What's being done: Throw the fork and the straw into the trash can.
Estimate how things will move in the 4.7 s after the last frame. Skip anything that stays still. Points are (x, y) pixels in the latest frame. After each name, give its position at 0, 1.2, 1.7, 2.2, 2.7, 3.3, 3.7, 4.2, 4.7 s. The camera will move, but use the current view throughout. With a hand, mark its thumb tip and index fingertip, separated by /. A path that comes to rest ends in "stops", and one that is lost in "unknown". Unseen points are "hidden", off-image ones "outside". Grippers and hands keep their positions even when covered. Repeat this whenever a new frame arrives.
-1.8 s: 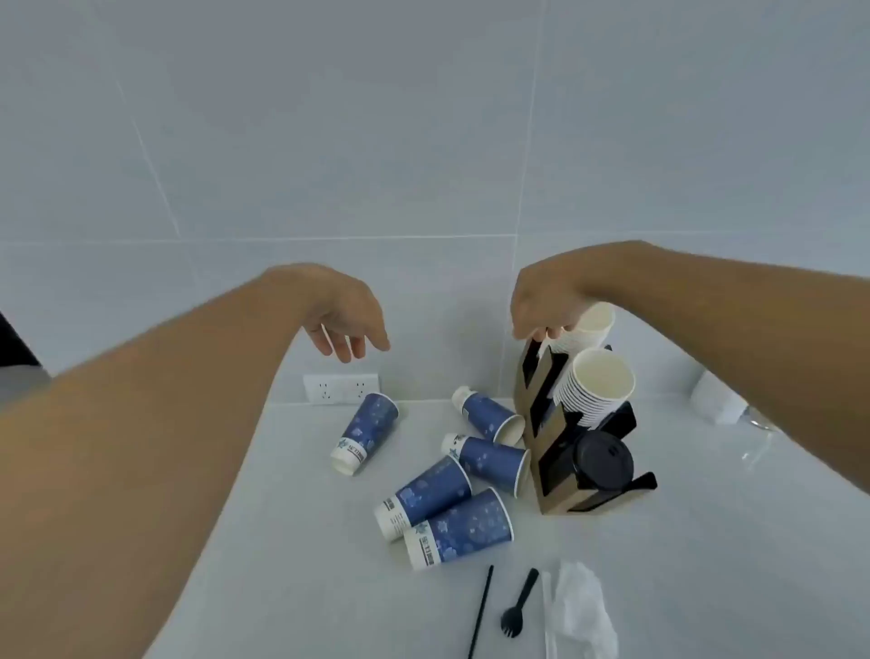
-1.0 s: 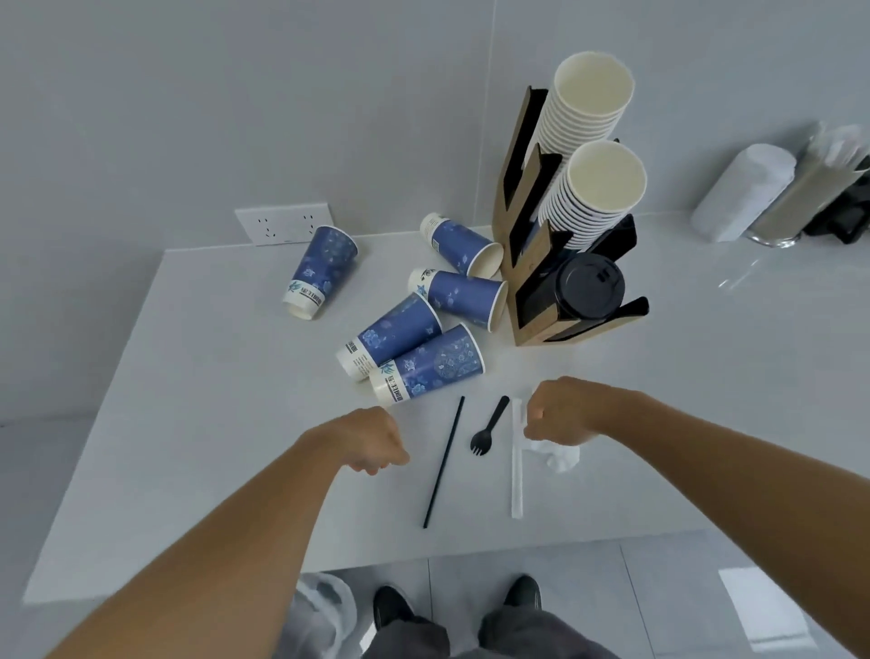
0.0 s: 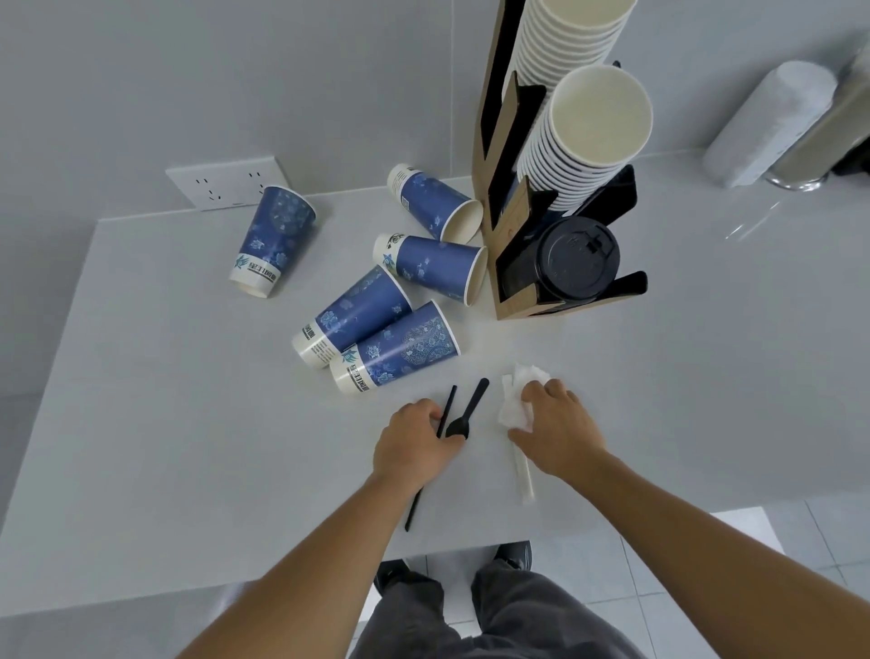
black plastic fork and straw: (451, 429) (491, 424) (491, 421) (466, 436) (462, 437) (461, 421) (467, 422) (475, 416) (463, 442)
white tissue and straw wrapper: (519, 408) (609, 399) (621, 396) (600, 394) (583, 391) (588, 389) (607, 387) (617, 395) (593, 406)
left hand: (467, 433)/(444, 414) (460, 436)/(460, 427) (460, 432)/(461, 428) (436, 441)/(435, 436) (443, 475)/(439, 478) (426, 435)/(423, 439) (433, 446)/(433, 433) (456, 448)/(451, 442) (444, 467)/(445, 465)
right hand: (512, 426)/(527, 394) (579, 417)/(569, 387) (588, 416)/(579, 386) (573, 413)/(561, 385) (560, 408)/(547, 380) (562, 407)/(551, 379) (572, 406)/(558, 380) (576, 414)/(561, 387) (560, 419)/(546, 392)

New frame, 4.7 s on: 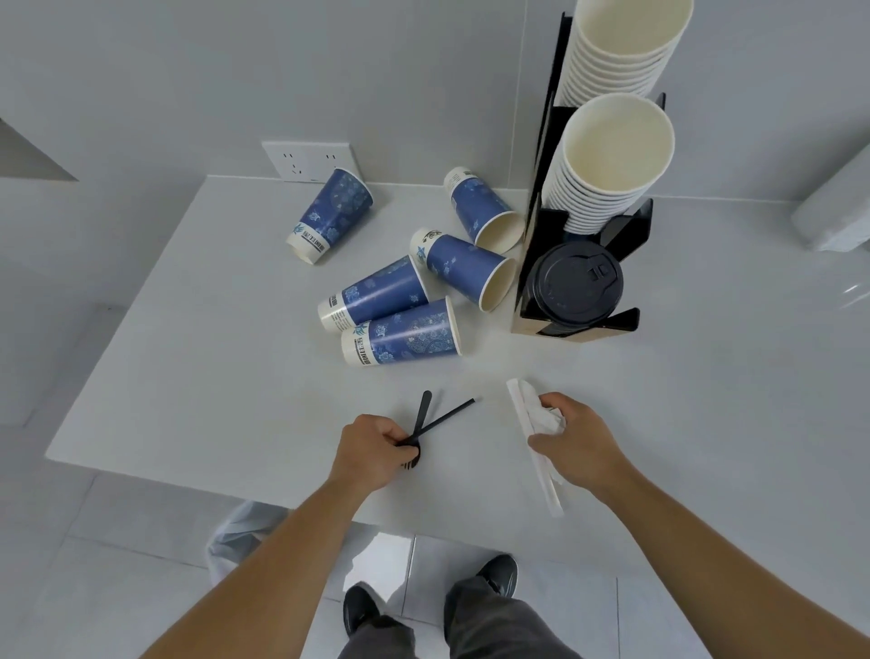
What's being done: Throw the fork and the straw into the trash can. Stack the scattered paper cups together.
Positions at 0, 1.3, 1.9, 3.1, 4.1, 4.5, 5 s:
black plastic fork and straw: (420, 428) (166, 593) (225, 626) (310, 566) (301, 537) stops
white tissue and straw wrapper: (537, 424) (251, 492) (275, 527) (320, 543) (302, 545) stops
left hand: (414, 453)/(413, 450) outside (144, 657)/outside (264, 587)/(269, 593) (210, 605)/(220, 607) (142, 631)/(163, 623) outside/(51, 642)
right hand: (534, 440)/(527, 410) (126, 562)/(132, 526) (186, 566)/(198, 545) (277, 565)/(276, 561) (249, 558)/(253, 560) (195, 566)/(200, 571) (113, 552)/(113, 561)

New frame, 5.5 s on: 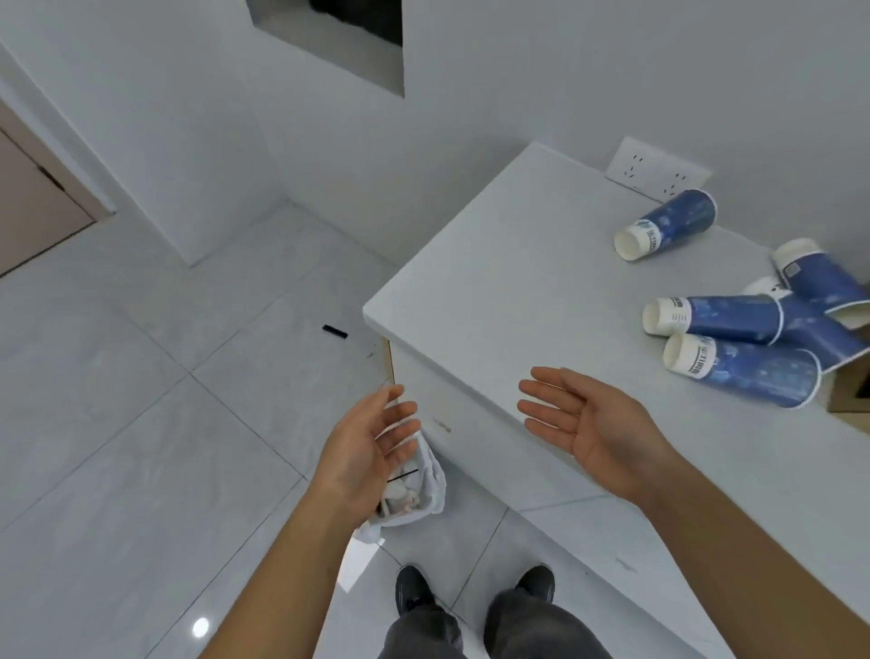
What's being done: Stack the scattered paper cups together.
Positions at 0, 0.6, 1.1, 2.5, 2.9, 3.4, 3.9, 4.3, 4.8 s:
blue paper cup: (745, 368) (745, 368) (745, 368) (794, 355) (765, 366) (755, 379) (748, 389) stops
blue paper cup: (716, 317) (716, 317) (716, 317) (716, 317) (716, 317) (716, 317) (716, 317) (723, 319) (729, 282)
left hand: (390, 390)/(408, 391) (651, 339)/(658, 344) (760, 342)/(761, 337) (810, 327)/(812, 317) (767, 323)/(766, 327) (752, 340)/(765, 340) (705, 297)/(707, 294) (718, 330)/(716, 297) (728, 303)/(726, 256)
right hand: (559, 375)/(534, 376) (869, 408)/(826, 398) outside/(834, 425) (864, 361)/(865, 344) (847, 366)/(839, 345) (837, 386)/(821, 358) (812, 356)/(796, 360) (771, 341)/(753, 350) (798, 282)/(795, 279)

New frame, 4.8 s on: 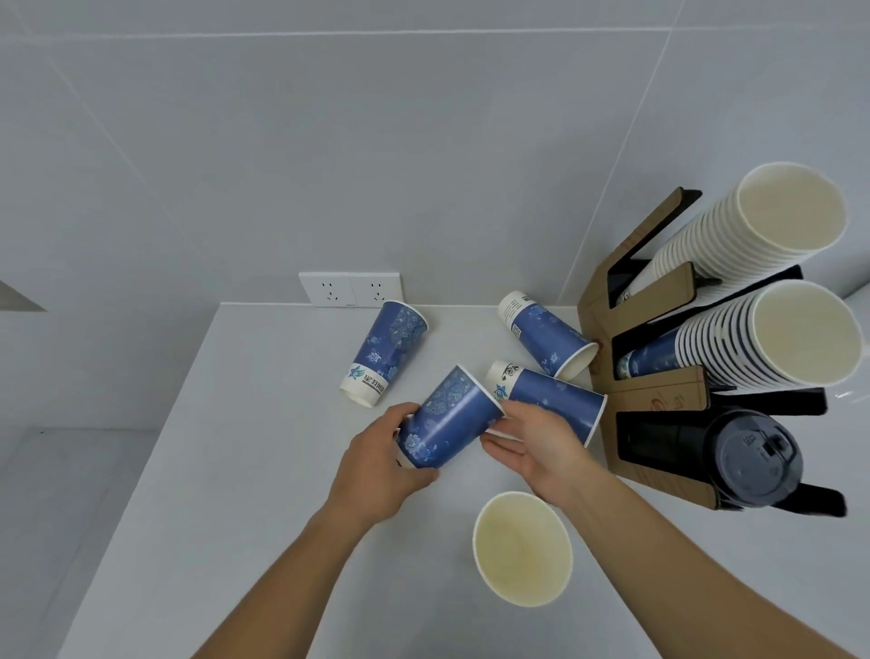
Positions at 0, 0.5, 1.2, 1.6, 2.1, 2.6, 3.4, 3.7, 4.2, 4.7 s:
blue paper cup: (444, 421) (474, 398) (557, 533) (542, 555) (527, 538) (526, 531) (522, 545) stops
blue paper cup: (552, 401) (552, 401) (552, 401) (552, 401) (552, 401) (552, 401) (548, 402) (540, 402) (526, 392) (562, 353)
left hand: (444, 473)/(421, 408) (444, 417)/(435, 368) (496, 488)/(507, 479) (486, 521)/(499, 519) (488, 525)/(505, 518) (482, 519)/(495, 515) (511, 397)/(527, 368) (509, 402)/(533, 373) (506, 427)/(516, 365) (553, 405)/(530, 327)
right hand: (495, 404)/(492, 399) (548, 344)/(532, 330) (641, 473)/(613, 460) (599, 523)/(571, 513) (569, 531)/(549, 520) (573, 522)/(550, 505) (579, 445)/(564, 456) (571, 441)/(559, 449) (574, 410)/(557, 406) (649, 338)/(626, 318)

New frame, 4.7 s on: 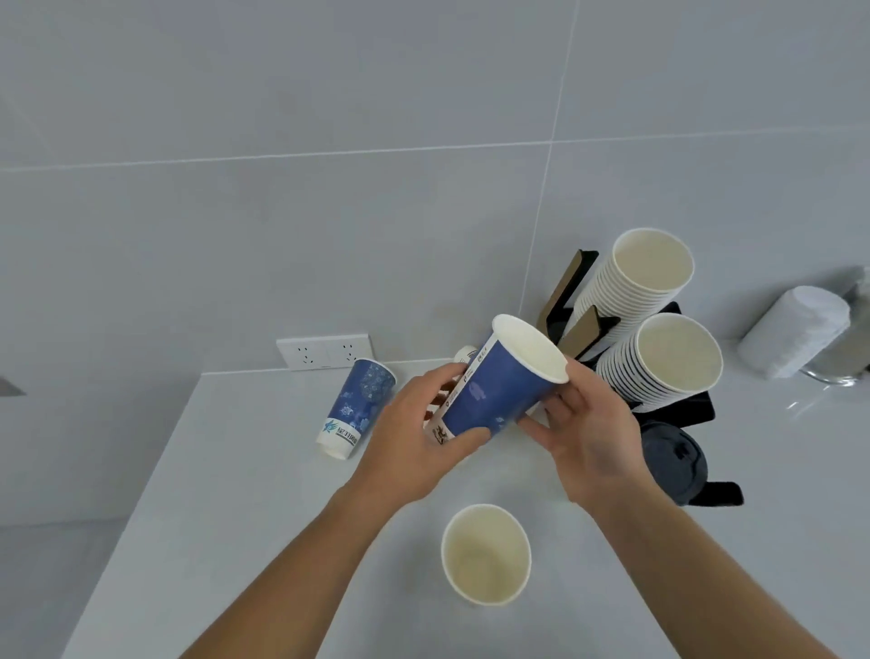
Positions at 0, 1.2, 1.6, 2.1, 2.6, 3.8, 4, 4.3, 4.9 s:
blue paper cup: (495, 385) (493, 529) (486, 542) stops
blue paper cup: (356, 408) (356, 408) (356, 408) (356, 408) (356, 408) (365, 407) (371, 402) (370, 389) (427, 382)
left hand: (489, 427)/(466, 365) (443, 525)/(447, 503) (452, 564)/(453, 534) (447, 554)/(443, 521) (342, 471)/(348, 467) (349, 402)/(348, 391) (353, 395)/(349, 382) (352, 382)/(342, 354) (345, 325)/(386, 334)
right hand: (556, 365)/(541, 352) (544, 498)/(517, 482) (525, 538)/(498, 518) (526, 523)/(509, 508) (453, 406)/(446, 399) (375, 391)/(375, 395) (381, 384)/(382, 388) (381, 368)/(384, 359) (483, 309)/(451, 323)

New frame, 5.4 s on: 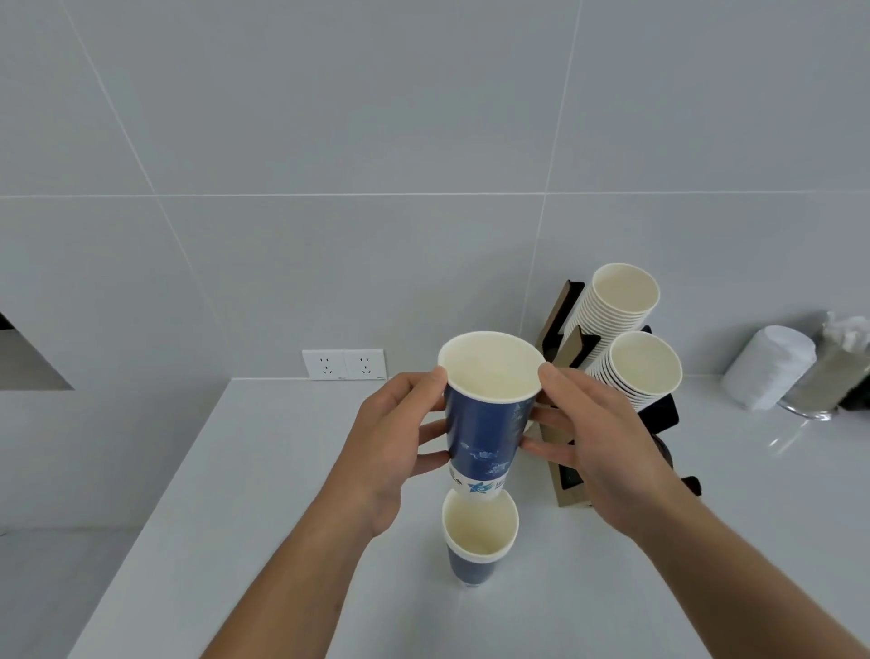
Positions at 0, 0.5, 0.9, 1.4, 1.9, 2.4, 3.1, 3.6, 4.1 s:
blue paper cup: (487, 412) (486, 482) (479, 508) (481, 518) stops
blue paper cup: (499, 401) (499, 401) (499, 401) (499, 401) (499, 401) (499, 401) (504, 404) (497, 394) (475, 384)
left hand: (436, 359)/(453, 372) (446, 452)/(453, 443) (448, 503)/(457, 476) (450, 516)/(462, 489) (435, 487)/(442, 477) (451, 394)/(454, 388) (501, 401)/(517, 384) (500, 392)/(503, 373) (463, 361)/(464, 357)
right hand: (542, 361)/(524, 371) (532, 454)/(513, 438) (518, 499)/(503, 487) (514, 519)/(499, 493) (522, 477)/(516, 463) (499, 434)/(494, 437) (504, 427)/(495, 431) (503, 415)/(494, 417) (498, 381)/(498, 373)

